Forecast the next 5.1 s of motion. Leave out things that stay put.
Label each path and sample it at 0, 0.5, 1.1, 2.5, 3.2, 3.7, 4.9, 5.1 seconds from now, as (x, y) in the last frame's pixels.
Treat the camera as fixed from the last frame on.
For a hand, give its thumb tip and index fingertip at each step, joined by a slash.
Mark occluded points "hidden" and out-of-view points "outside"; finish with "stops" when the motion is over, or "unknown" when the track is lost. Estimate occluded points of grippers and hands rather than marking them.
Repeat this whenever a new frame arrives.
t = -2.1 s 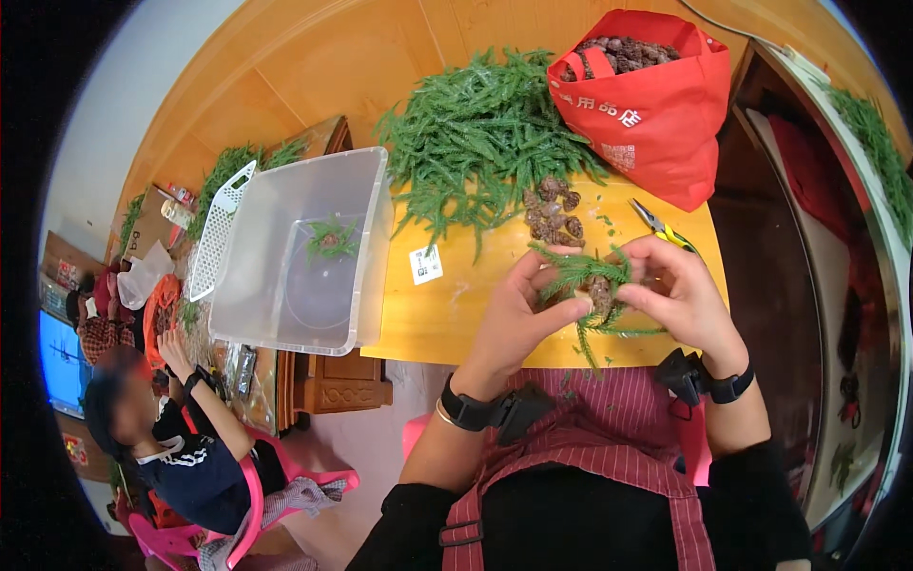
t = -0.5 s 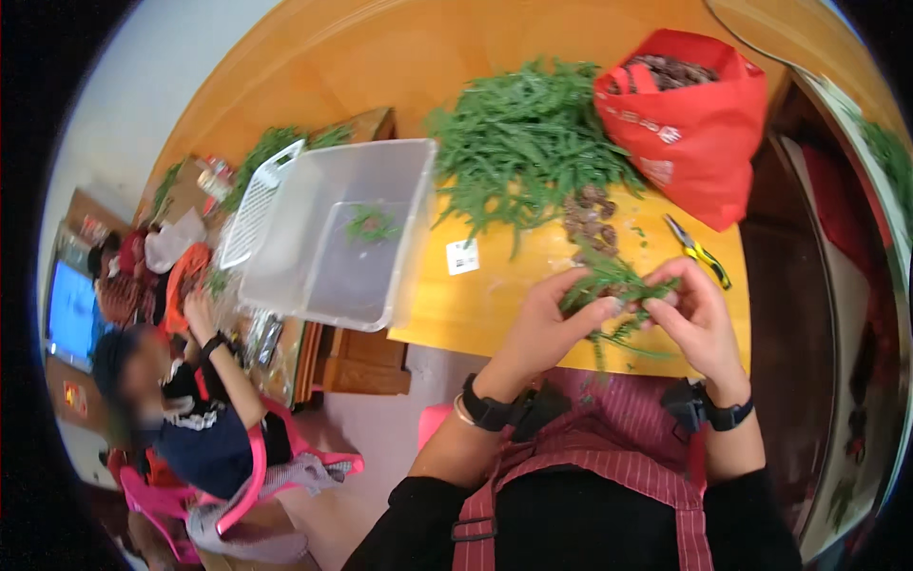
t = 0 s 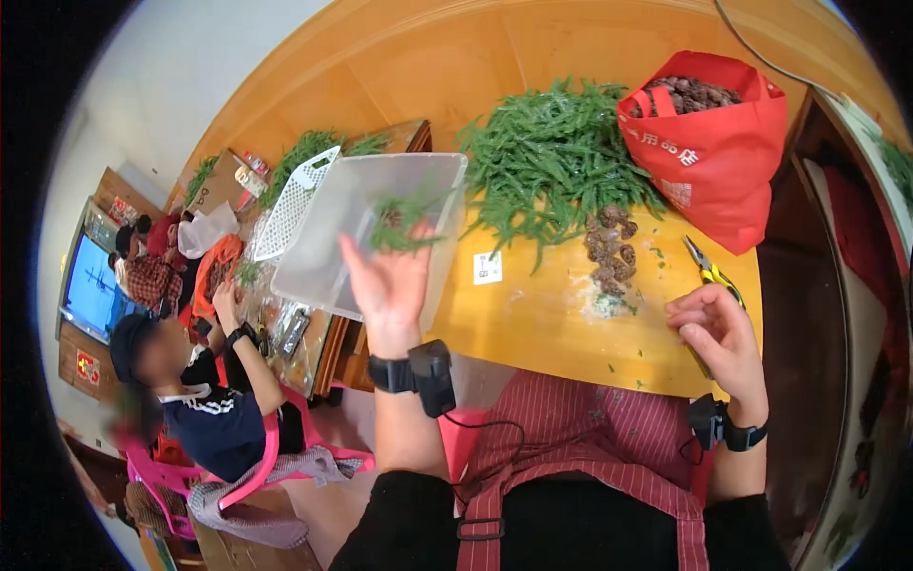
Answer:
green artificial pine sprig: hidden hidden (564, 222) (604, 302) (603, 299) (604, 305) stops
left hand: (351, 230)/(399, 213) (559, 235)/(555, 228) (557, 225)/(555, 231) (589, 310)/(599, 294) (586, 308)/(590, 291) (594, 309)/(599, 298) (600, 317)/(599, 306) (600, 313)/(597, 306)
right hand: (687, 326)/(689, 303) (714, 297)/(706, 307) (683, 287)/(680, 294) (617, 319)/(616, 308) (618, 318)/(618, 307) (620, 321)/(620, 286) (621, 317)/(622, 309) (622, 314)/(622, 313)

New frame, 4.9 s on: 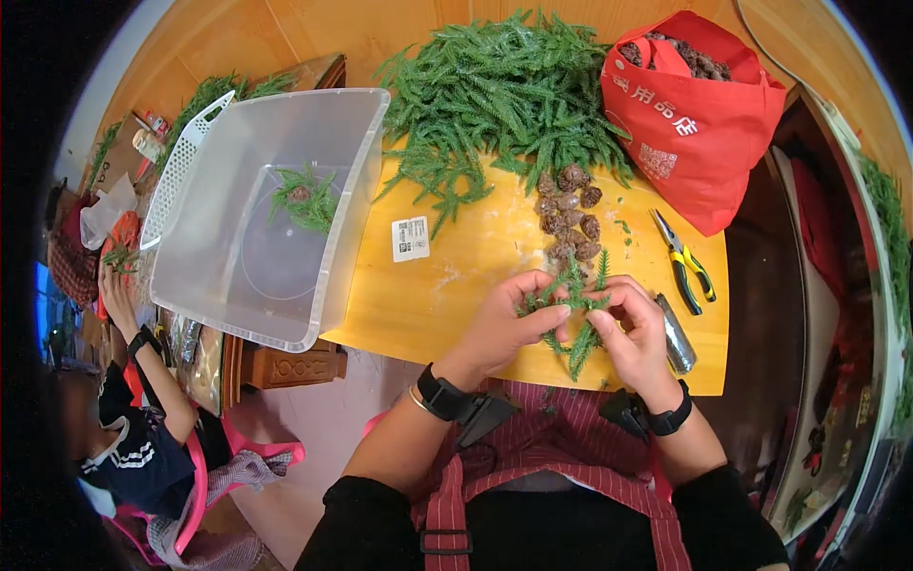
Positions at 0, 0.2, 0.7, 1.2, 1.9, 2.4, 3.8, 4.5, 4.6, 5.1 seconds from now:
green artificial pine sprig: (573, 304) (574, 306) (574, 304) (572, 304) (570, 302) (574, 302) (579, 310) (584, 324) stops
left hand: (564, 313)/(562, 297) (566, 310)/(561, 299) (555, 299)/(558, 294) (554, 302)/(559, 293) (552, 302)/(557, 286) (556, 302)/(559, 281) (569, 316)/(567, 301) (569, 325)/(577, 303) (569, 324)/(575, 305) (557, 328)/(574, 316)
right hand: (591, 314)/(592, 304) (593, 310)/(592, 308) (594, 312)/(593, 304) (593, 317)/(592, 301) (590, 320)/(593, 308) (595, 309)/(600, 297) (582, 321)/(601, 271) (605, 297)/(616, 259) (603, 299)/(609, 266) (681, 275)/(691, 249)

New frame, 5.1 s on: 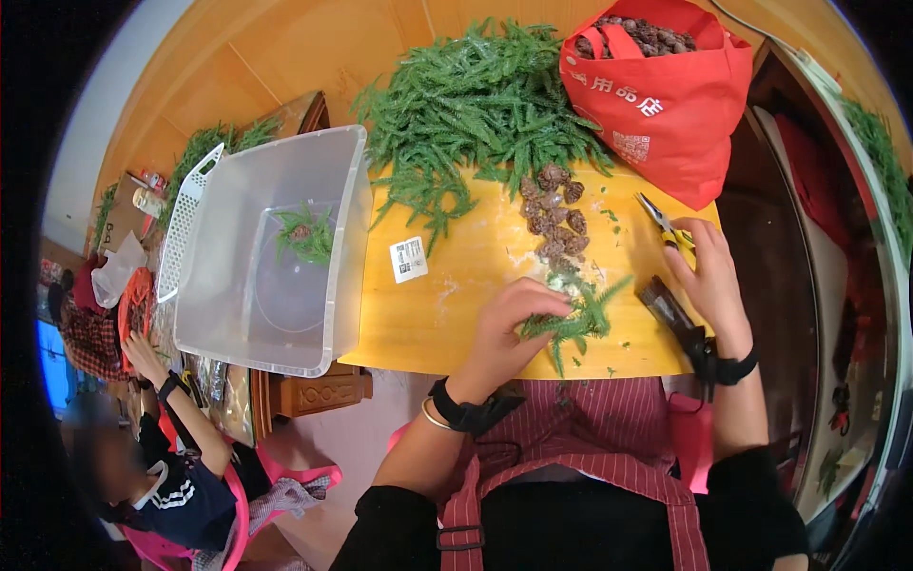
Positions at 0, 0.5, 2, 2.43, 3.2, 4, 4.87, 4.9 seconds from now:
green artificial pine sprig: (578, 320) (617, 327) (642, 309) (636, 308) stops
yellow and black needle-nose pliers: (673, 234) (681, 231) (635, 340) (631, 340) (632, 344) stops
left hand: (554, 324)/(566, 311) (562, 342)/(580, 334) (574, 356)/(587, 352) (575, 356)/(584, 348) (577, 364)/(583, 354) (575, 375)/(587, 359) stops
right hand: (674, 254)/(680, 227) (697, 253)/(698, 244) (642, 395)/(666, 373) (654, 382)/(663, 366) (644, 382)/(653, 361) (642, 405)/(652, 375) (644, 390)/(653, 371) (644, 389)/(653, 369)

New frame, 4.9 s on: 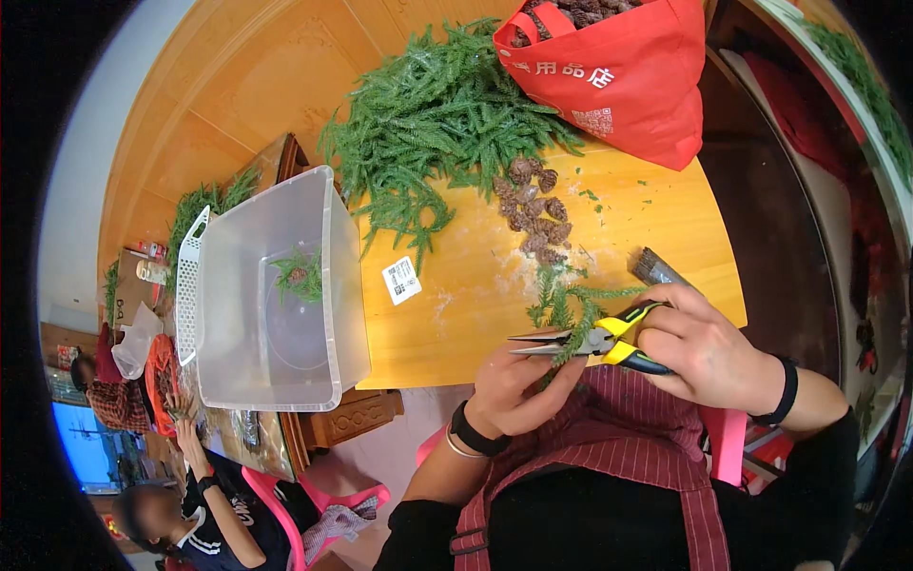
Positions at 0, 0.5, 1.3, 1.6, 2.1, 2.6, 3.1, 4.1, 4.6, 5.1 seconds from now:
green artificial pine sprig: (571, 311) (568, 312) (501, 295) (465, 305) stops
yellow and black needle-nose pliers: (611, 340) (608, 338) (656, 212) stops
small brown pine cone: hidden hidden hidden hidden hidden (509, 213) (502, 219) (581, 254) (588, 263) (587, 274)
thin dark wire: hidden hidden hidden hidden hidden hidden (615, 204) (602, 251) (605, 255) (598, 267)
left hand: (574, 368)/(576, 359) (571, 362)/(574, 346) (497, 305)/(492, 270) (470, 276)/(454, 237) (501, 254)/(505, 230) (521, 237)/(519, 213) (512, 221)/(504, 210) (587, 282)/(567, 235) (585, 284)/(572, 251) (566, 279)/(567, 254)
right hand: (643, 371)/(647, 350) (645, 368)/(646, 346) (670, 244)/(685, 235) (668, 245)/(675, 228) (693, 205)/(696, 208) (630, 254)/(633, 246) (624, 171)/(621, 179) (624, 261)/(625, 240) (612, 263)/(623, 255) (615, 278)/(622, 266)

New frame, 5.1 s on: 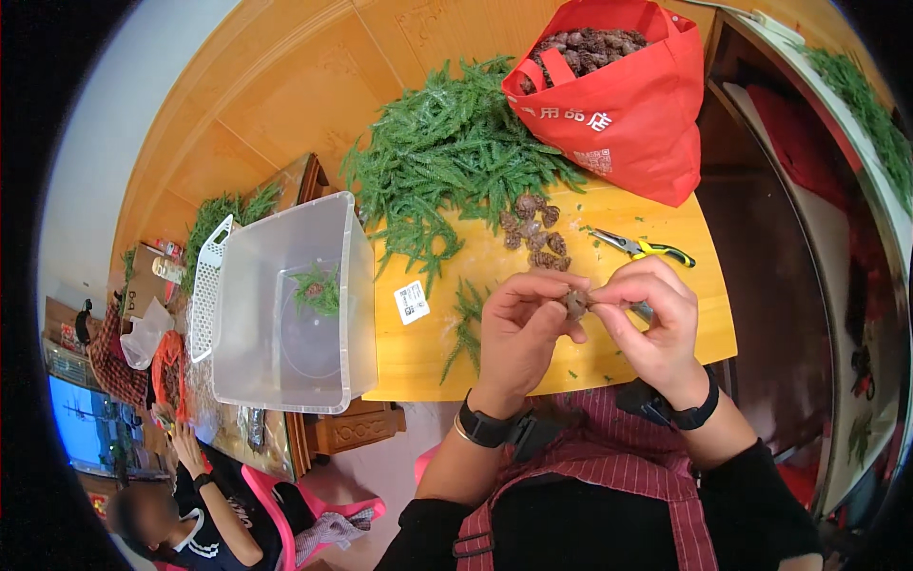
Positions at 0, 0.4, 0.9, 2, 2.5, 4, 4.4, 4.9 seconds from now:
small brown pine cone: (573, 303) (569, 304) (568, 307) (589, 366) (590, 361) (582, 334) stops
thin dark wire: (585, 297) (553, 294) (549, 296) (585, 350) hidden (590, 317) (580, 314) (579, 315)
left hand: (554, 306)/(557, 285) (544, 304)/(559, 284) (552, 307)/(569, 280) (588, 363)/(604, 352) (588, 367)/(596, 350) (574, 334)/(580, 312) (579, 345)/(578, 321) (575, 343)/(570, 320)
right hand: (600, 307)/(606, 296) (601, 305)/(604, 293) (600, 306)/(601, 298) (627, 367)/(589, 339) (618, 359)/(607, 340) (601, 326)/(608, 311) (597, 328)/(602, 320) (601, 333)/(599, 320)

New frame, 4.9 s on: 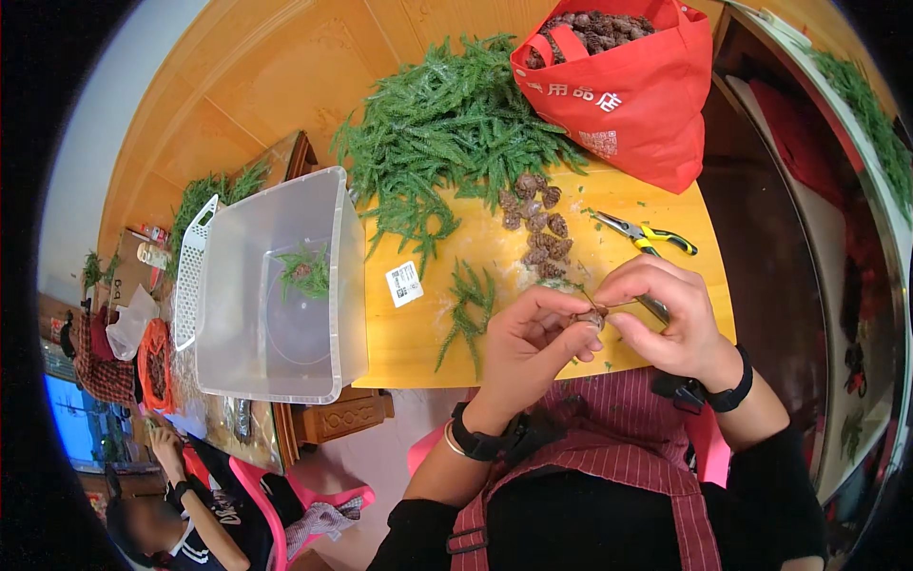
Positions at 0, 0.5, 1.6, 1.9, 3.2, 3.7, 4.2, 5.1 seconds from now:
yellow and black needle-nose pliers: (641, 234) (641, 234) (680, 256) (669, 303) (666, 316) stops
small brown pine cone: (591, 320) (591, 316) (554, 305) (567, 311) (572, 319) (575, 318) (570, 312) (578, 295)
thin dark wire: (589, 298) (590, 299) (582, 285) (589, 292) (571, 298) (574, 296) (573, 280) (579, 263)
left hand: (584, 328)/(580, 304) (585, 326)/(578, 307) (548, 308)/(547, 289) (559, 313)/(558, 292) (569, 324)/(566, 302) (571, 326)/(569, 304) (580, 319)/(567, 297) (577, 304)/(567, 295)
right hand: (612, 318)/(612, 304) (613, 326)/(616, 308) (704, 283)/(709, 286) (696, 344)/(702, 323) (687, 344)/(701, 331) (688, 343)/(699, 331) (674, 347)/(693, 340) (678, 350)/(692, 342)

